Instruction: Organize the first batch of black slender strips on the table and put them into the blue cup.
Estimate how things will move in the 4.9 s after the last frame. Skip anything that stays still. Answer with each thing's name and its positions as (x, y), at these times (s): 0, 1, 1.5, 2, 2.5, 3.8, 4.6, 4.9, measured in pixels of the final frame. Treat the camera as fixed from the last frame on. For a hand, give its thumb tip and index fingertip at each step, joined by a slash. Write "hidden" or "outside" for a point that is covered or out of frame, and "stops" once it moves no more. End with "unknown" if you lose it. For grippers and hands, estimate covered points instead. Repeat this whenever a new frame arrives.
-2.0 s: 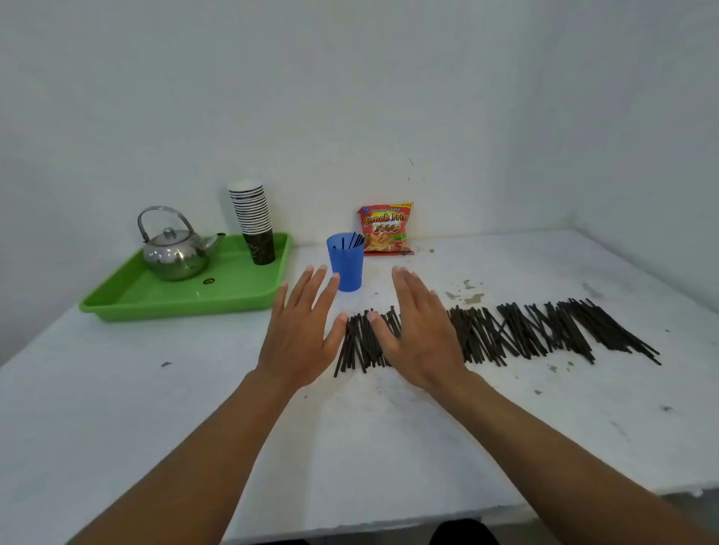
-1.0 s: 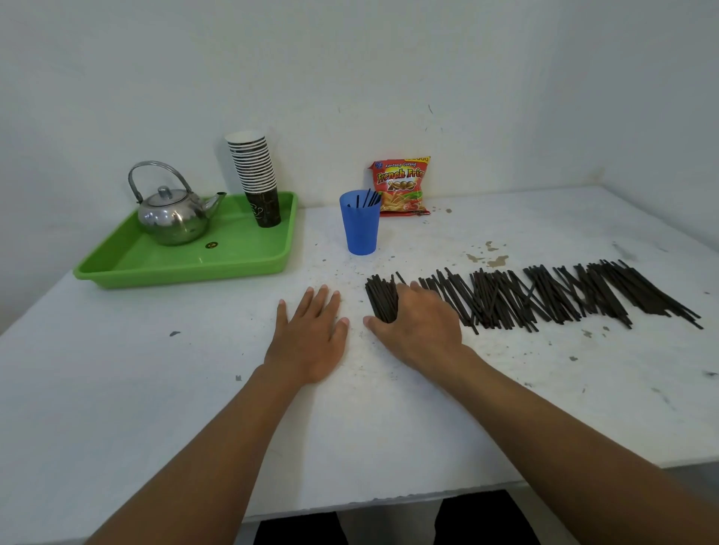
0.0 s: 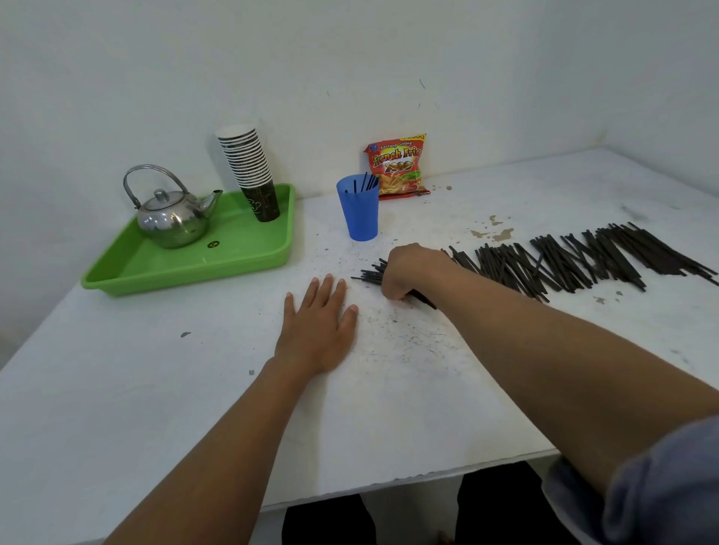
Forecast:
bundle of black slender strips: (395, 285) (381, 273) (399, 227) (407, 244) (419, 258) (386, 130) (373, 173) (373, 181)
left hand: (350, 305)/(340, 277) (348, 303)/(334, 268) (363, 292)/(400, 306) (389, 304)/(424, 312) (393, 307)/(429, 315) (374, 216)/(347, 191) (374, 216)/(355, 195) (375, 216)/(355, 194)
right hand: (409, 290)/(406, 282) (373, 280)/(379, 276) (368, 198)/(391, 230) (369, 228)/(378, 244) (381, 223)/(398, 252) (389, 97)/(359, 128) (347, 169)/(353, 159) (349, 153)/(370, 122)

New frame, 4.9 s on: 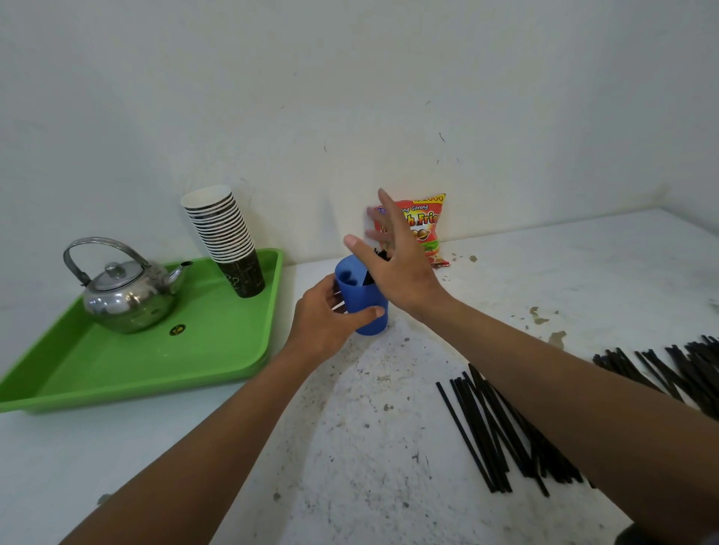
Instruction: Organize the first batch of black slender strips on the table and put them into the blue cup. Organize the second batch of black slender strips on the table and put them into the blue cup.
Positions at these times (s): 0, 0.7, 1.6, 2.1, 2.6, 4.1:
bundle of black slender strips: (485, 433) (485, 433) (502, 433) (504, 433) (520, 448) (505, 381)
left hand: (379, 310)/(355, 276) (379, 334)/(336, 292) (424, 430)/(410, 381) stops
right hand: (346, 237)/(375, 193) (419, 285)/(418, 258) (487, 436)/(500, 415) (484, 428)/(517, 427) (510, 423)/(526, 427) (479, 367)/(477, 358)

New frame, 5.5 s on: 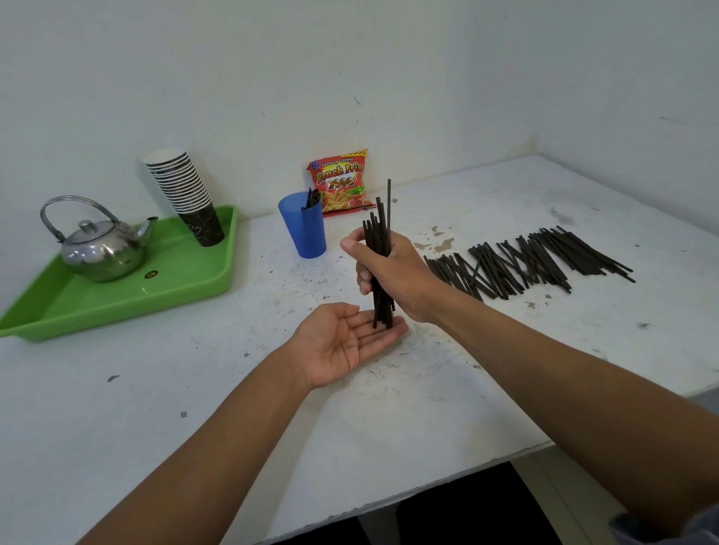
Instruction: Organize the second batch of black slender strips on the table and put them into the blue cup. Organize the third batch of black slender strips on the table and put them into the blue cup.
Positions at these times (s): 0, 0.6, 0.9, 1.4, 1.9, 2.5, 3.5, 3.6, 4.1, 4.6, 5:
bundle of black slender strips: (381, 267) (389, 268) (388, 266) (357, 185) (315, 168) (306, 201) stops
left hand: (364, 313)/(396, 321) (363, 307)/(395, 314) (363, 299)/(393, 306) (308, 244)/(283, 247) (323, 233)/(299, 218) (322, 232)/(299, 218) (335, 250)/(282, 239) (347, 258)/(301, 243) (416, 285)/(407, 264) (411, 289)/(406, 268) (409, 290)/(404, 267)
right hand: (342, 241)/(349, 249) (350, 231)/(375, 257) (355, 237)/(375, 268) (357, 147)/(330, 182) (307, 133)/(301, 160) (286, 183)/(288, 179) (348, 185)/(343, 174) (370, 195)/(369, 185) (438, 282)/(467, 254) (445, 288)/(453, 266) (450, 288)/(453, 281)

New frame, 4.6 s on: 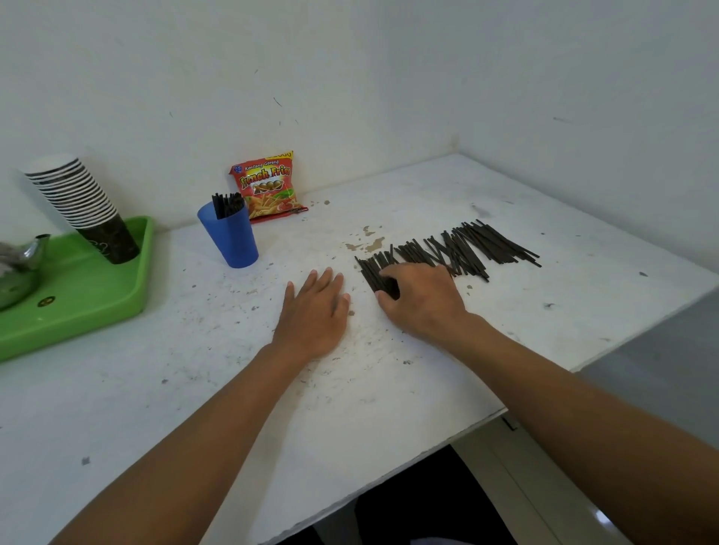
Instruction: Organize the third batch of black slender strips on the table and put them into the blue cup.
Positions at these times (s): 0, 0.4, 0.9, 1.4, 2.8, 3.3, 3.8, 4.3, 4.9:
bundle of black slender strips: (382, 276) (376, 279) (387, 288) (388, 287) (371, 265) (338, 226) (330, 241) (333, 255) (304, 242)
left hand: (342, 292)/(338, 270) (341, 293)/(336, 270) (332, 296)/(319, 273) (334, 296)/(319, 272) (331, 295)/(320, 274) (303, 297)/(338, 304) (320, 304)/(353, 312) (315, 303)/(349, 309) (275, 294)/(307, 301)
right hand: (374, 288)/(382, 265) (380, 287)/(383, 280) (386, 277)/(388, 266) (379, 279)/(382, 273) (355, 244)/(351, 257) (313, 176)/(324, 219) (302, 202)/(304, 231) (300, 212)/(310, 238) (279, 206)/(300, 240)

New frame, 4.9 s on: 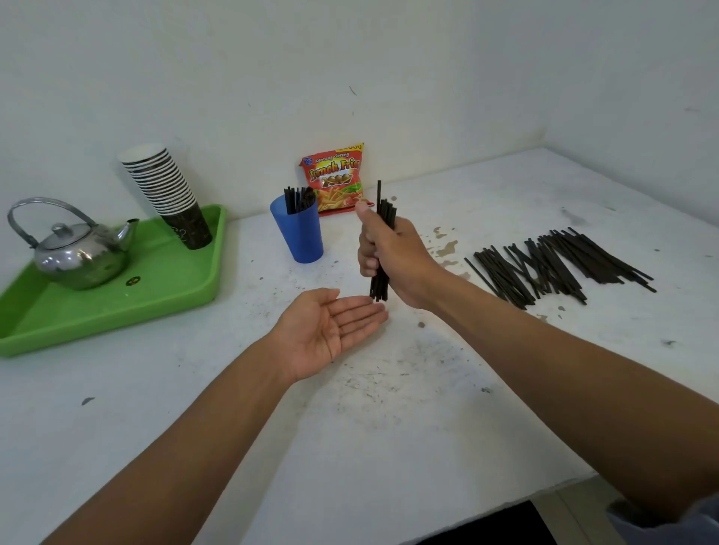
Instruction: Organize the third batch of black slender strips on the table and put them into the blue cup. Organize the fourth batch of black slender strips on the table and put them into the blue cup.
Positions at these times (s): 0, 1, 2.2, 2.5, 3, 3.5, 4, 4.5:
bundle of black slender strips: (382, 247) (302, 164) (295, 204) stops
bundle of black slender strips: (502, 276) (502, 276) (502, 276) (502, 276) (502, 276) (502, 276) (488, 273) (486, 275)
left hand: (342, 296)/(374, 306) (317, 236)/(291, 213) (317, 234)/(290, 211) (319, 234)/(292, 213) (315, 222)/(264, 185) (440, 259)/(430, 225) (450, 291)/(435, 263) (451, 293)/(435, 263)
right hand: (357, 206)/(377, 244) (301, 123)/(288, 158) (266, 173)/(293, 156) (283, 198)/(278, 191) (338, 193)/(332, 171) (469, 243)/(478, 220) (484, 277)/(490, 272) (500, 279)/(508, 276)

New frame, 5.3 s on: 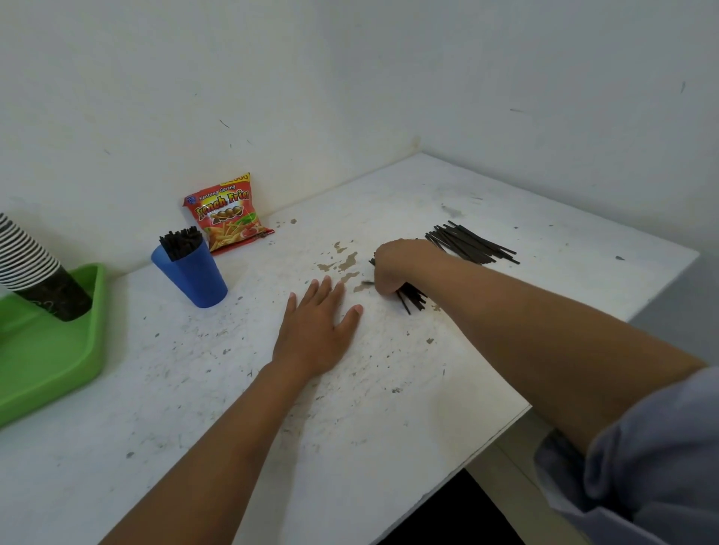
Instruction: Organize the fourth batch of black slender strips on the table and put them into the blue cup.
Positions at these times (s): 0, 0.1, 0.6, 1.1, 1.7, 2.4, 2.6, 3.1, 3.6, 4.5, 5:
bundle of black slender strips: (401, 287) (403, 289) (404, 291) (386, 269) (340, 250) (346, 274) (341, 273) (244, 222) (167, 204) (176, 242) (181, 246)
left hand: (356, 304)/(339, 278) (356, 305)/(340, 277) (355, 305)/(339, 278) (353, 299)/(341, 279) (330, 316)/(363, 320) (321, 320)/(356, 322) (310, 321)/(345, 323) (196, 291)/(162, 296) (206, 279)/(176, 256) (203, 275)/(171, 254) (204, 278)/(148, 248)
right hand: (397, 278)/(396, 279) (396, 275)/(396, 276) (399, 279)/(402, 284) (376, 267)/(379, 275) (310, 221)/(308, 258) (307, 242)/(321, 274) (306, 240)/(318, 272) (226, 185)/(218, 224) (140, 167)/(125, 201) (149, 222)/(144, 206) (174, 219)/(163, 199)

